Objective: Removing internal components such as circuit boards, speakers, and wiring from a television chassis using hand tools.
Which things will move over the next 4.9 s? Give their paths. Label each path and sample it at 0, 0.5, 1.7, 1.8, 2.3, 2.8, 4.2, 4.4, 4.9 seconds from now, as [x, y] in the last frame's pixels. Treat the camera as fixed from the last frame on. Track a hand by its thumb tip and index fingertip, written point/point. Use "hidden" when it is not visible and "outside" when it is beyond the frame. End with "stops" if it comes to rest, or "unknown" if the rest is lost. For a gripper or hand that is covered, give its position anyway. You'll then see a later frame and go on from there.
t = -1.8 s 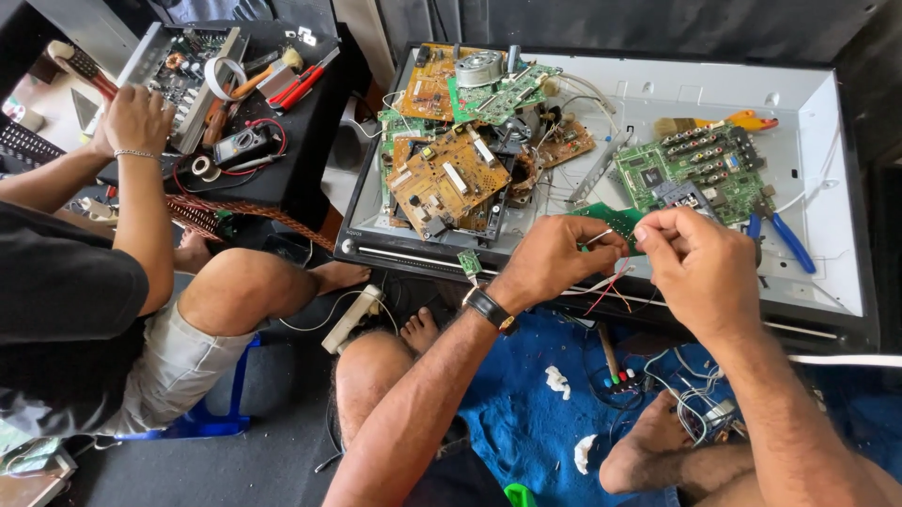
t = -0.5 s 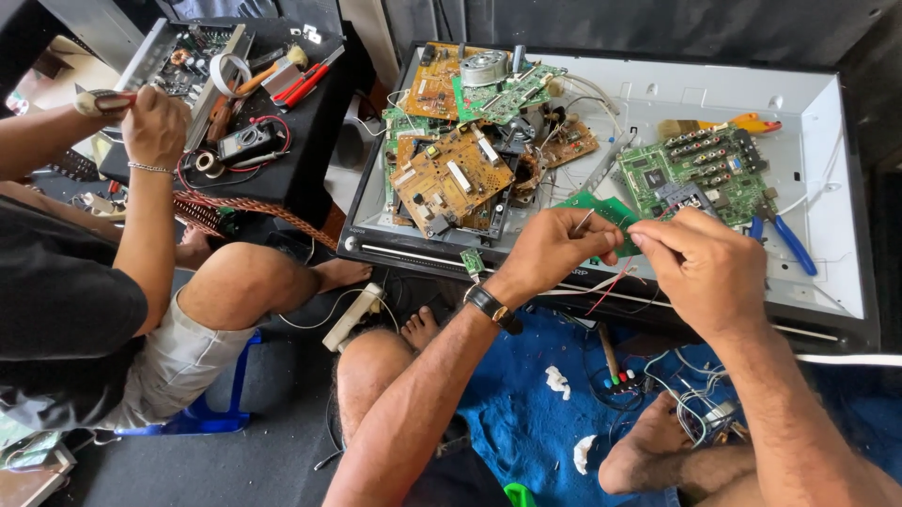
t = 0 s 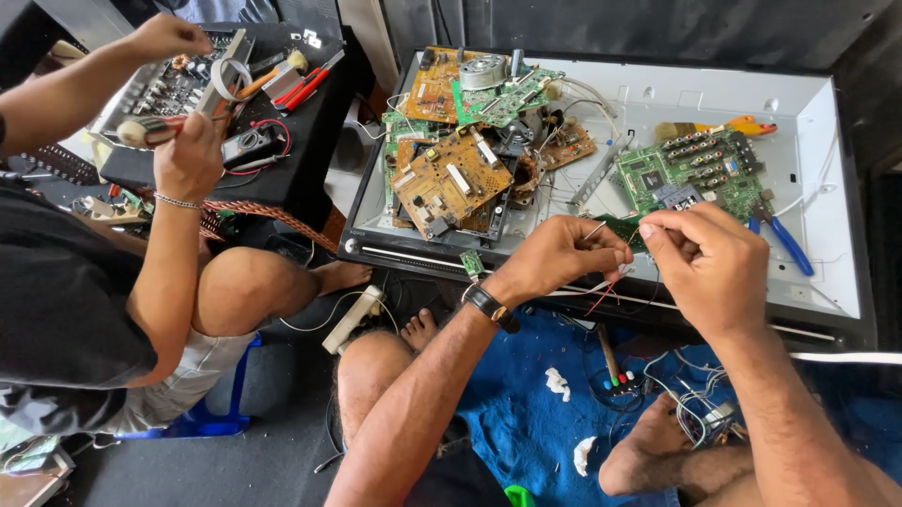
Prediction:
plain green circuit board: [615, 230] [614, 226] [620, 217] [621, 217] [624, 214] [621, 212] [583, 215] stops
blue-handled cutting pliers: [774, 235] [774, 235] [774, 235] [774, 235] [774, 235] [774, 235] [666, 262] [631, 255] [613, 255]
thin metal tool: [593, 232] [592, 232] [576, 216] [575, 214] [580, 212] [575, 197] [569, 202] stops
left hand: [619, 261]/[625, 265] [613, 258]/[623, 256] [611, 242]/[621, 228] [611, 242]/[619, 228] [605, 240]/[615, 231] [595, 224]/[613, 213] [584, 222]/[586, 224] [582, 228]/[585, 228] [581, 229]/[582, 233]
right hand: [650, 228]/[649, 219] [638, 247]/[637, 220] [645, 244]/[639, 234] [641, 249]/[635, 237] [634, 344]/[633, 315] outside [671, 274]/[642, 255] [634, 265]/[617, 253] [618, 257]/[603, 258]

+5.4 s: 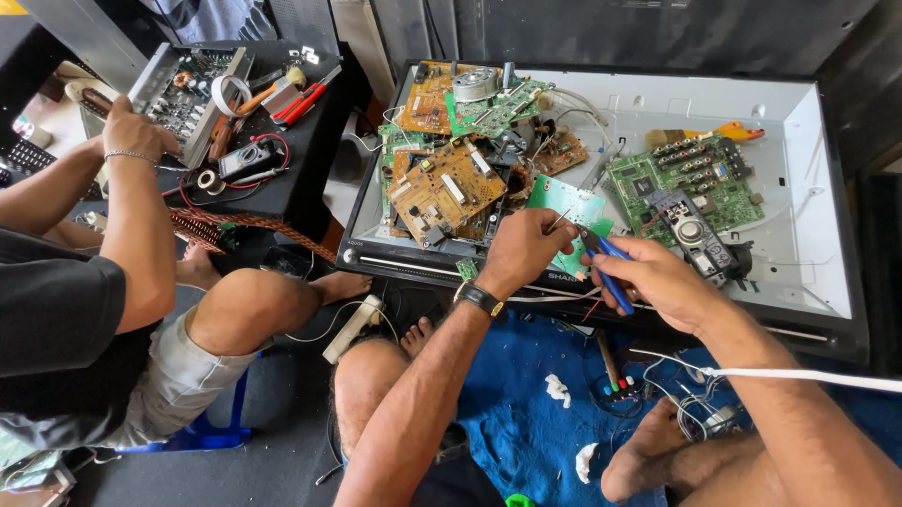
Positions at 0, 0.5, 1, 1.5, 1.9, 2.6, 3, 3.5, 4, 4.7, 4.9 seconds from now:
blue-handled cutting pliers: [605, 263] [638, 249] [764, 232] [754, 235] [752, 239] [754, 240] [753, 242] [746, 243] [744, 238] [748, 256] [746, 260]
thin metal tool: [558, 221] [552, 212] [551, 206] [551, 221] [562, 241] [568, 255] [569, 253] [566, 256] [566, 249] [563, 252] [560, 255]
left hand: [566, 239]/[568, 247] [564, 227]/[564, 230] [560, 225]/[563, 226] [555, 242]/[552, 253] [566, 242]/[554, 242] [569, 245]/[554, 248] [565, 246]/[555, 245] [559, 248]/[550, 247] [557, 245]/[547, 248] [557, 248]/[552, 244] [557, 246]/[554, 235]
right hand: [598, 259]/[588, 267] [627, 246]/[619, 252] [753, 226]/[752, 240] [737, 245]/[747, 237] [743, 245]/[745, 245] [752, 241]/[763, 240] [751, 242]/[761, 243] [743, 243]/[753, 244] [740, 237]/[752, 239] [740, 260]/[753, 254] [737, 267]/[756, 257]

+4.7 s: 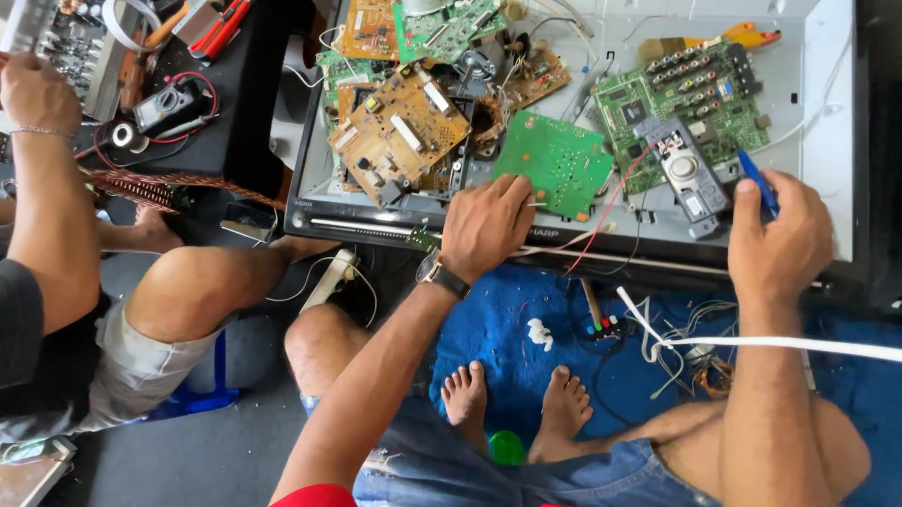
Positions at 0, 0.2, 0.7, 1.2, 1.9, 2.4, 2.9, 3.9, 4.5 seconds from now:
right hand: [747, 188]/[763, 179] [743, 199]/[766, 184] [888, 276]/[854, 262] [527, 351]/[533, 347] [521, 276]/[530, 273] [538, 264]/[546, 265] [558, 275]/[555, 282] [582, 267]/[581, 274] [568, 290]/[563, 280]

